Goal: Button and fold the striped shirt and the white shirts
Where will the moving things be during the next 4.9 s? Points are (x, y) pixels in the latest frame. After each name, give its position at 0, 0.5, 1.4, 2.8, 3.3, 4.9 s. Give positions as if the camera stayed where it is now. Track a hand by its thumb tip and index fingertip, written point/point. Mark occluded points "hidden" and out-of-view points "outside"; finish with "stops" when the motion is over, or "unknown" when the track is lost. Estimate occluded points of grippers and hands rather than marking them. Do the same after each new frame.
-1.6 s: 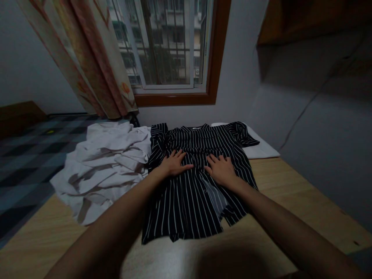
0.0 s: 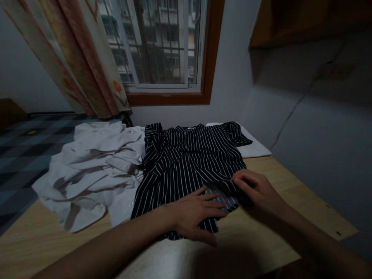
black shirt with white stripes: (195, 167) (195, 169) (197, 170) (197, 171) (197, 171) (195, 174)
left hand: (218, 248)/(231, 217) (198, 195)/(197, 191) (201, 185)/(200, 189) (202, 187)/(202, 192) (204, 186)/(201, 194) (162, 217)/(175, 207)
right hand: (235, 181)/(233, 186) (212, 193)/(215, 189) (208, 187)/(207, 187) (205, 185)/(205, 188) (207, 189)/(207, 192) (257, 193)/(255, 195)

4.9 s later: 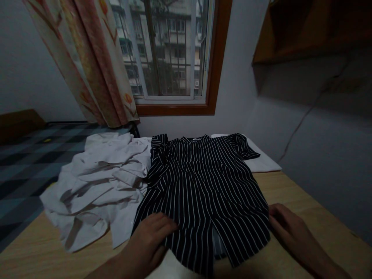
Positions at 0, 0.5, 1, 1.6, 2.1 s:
black shirt with white stripes: (202, 190) (201, 190) (200, 190) (199, 193) (213, 189)

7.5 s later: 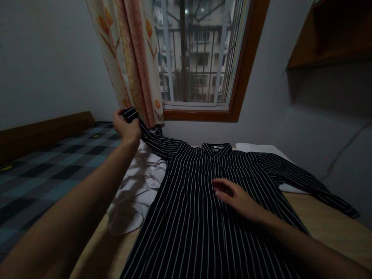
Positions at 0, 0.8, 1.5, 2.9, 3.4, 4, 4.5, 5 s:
right hand: (216, 191)/(212, 182) (207, 170)/(209, 162) (207, 175)/(208, 162) (205, 176)/(201, 173) (199, 183)/(197, 176) (194, 186)/(201, 172) (275, 178)/(273, 164) (325, 176)/(321, 174)

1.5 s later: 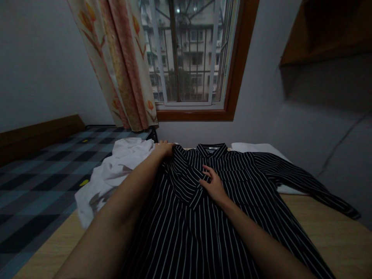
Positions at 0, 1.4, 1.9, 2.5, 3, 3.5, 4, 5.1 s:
black shirt with white stripes: (214, 205) (215, 206) (214, 207) (214, 209) (216, 213) (214, 214) (215, 215) (212, 209)
left hand: (173, 152)/(176, 146) (153, 159)/(156, 157) (182, 187)/(180, 172) (178, 170)/(173, 158) (188, 171)/(185, 159) (204, 191)/(205, 176) (209, 172)/(209, 167) (248, 194)/(249, 175)
right hand: (200, 180)/(202, 166) (199, 181)/(195, 178) (193, 189)/(190, 182) (187, 194)/(195, 176) (273, 180)/(270, 165) (324, 176)/(320, 174) (271, 193)/(262, 195) (241, 157)/(234, 155)

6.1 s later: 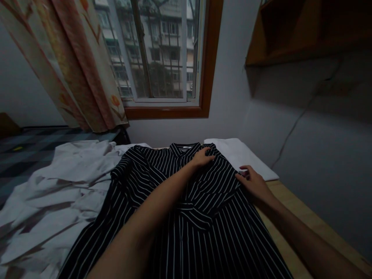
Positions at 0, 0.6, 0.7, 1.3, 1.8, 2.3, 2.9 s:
black shirt with white stripes: (180, 213) (180, 205) (179, 204) (180, 204) (183, 210) (185, 217) (196, 214)
left hand: (214, 157)/(211, 149) (219, 146)/(218, 141) (220, 144)/(219, 139) (219, 145)/(217, 139) (217, 221)/(219, 192) (215, 233)/(217, 201) (201, 195)/(200, 180)
right hand: (238, 175)/(238, 169) (243, 177)/(239, 170) (242, 179)/(233, 169) (249, 176)/(246, 172) (258, 168)/(255, 163) (231, 161)/(231, 158) (235, 157)/(240, 150)

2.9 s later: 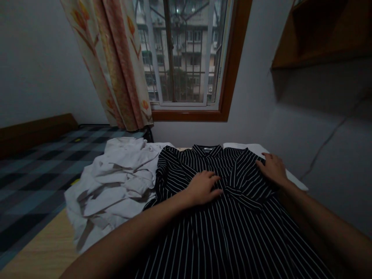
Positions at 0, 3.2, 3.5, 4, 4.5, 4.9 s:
black shirt with white stripes: (215, 209) (235, 214) (230, 213) (225, 205) (221, 203) (220, 202)
left hand: (222, 192)/(220, 179) (201, 169)/(197, 160) (204, 223)/(196, 192) (203, 225)/(195, 192) (196, 220)/(193, 188) (195, 196)/(193, 181)
right hand: (256, 161)/(261, 154) outside (200, 199)/(200, 181) (180, 168)/(187, 159) (181, 159)/(191, 153) (198, 156)/(197, 152)

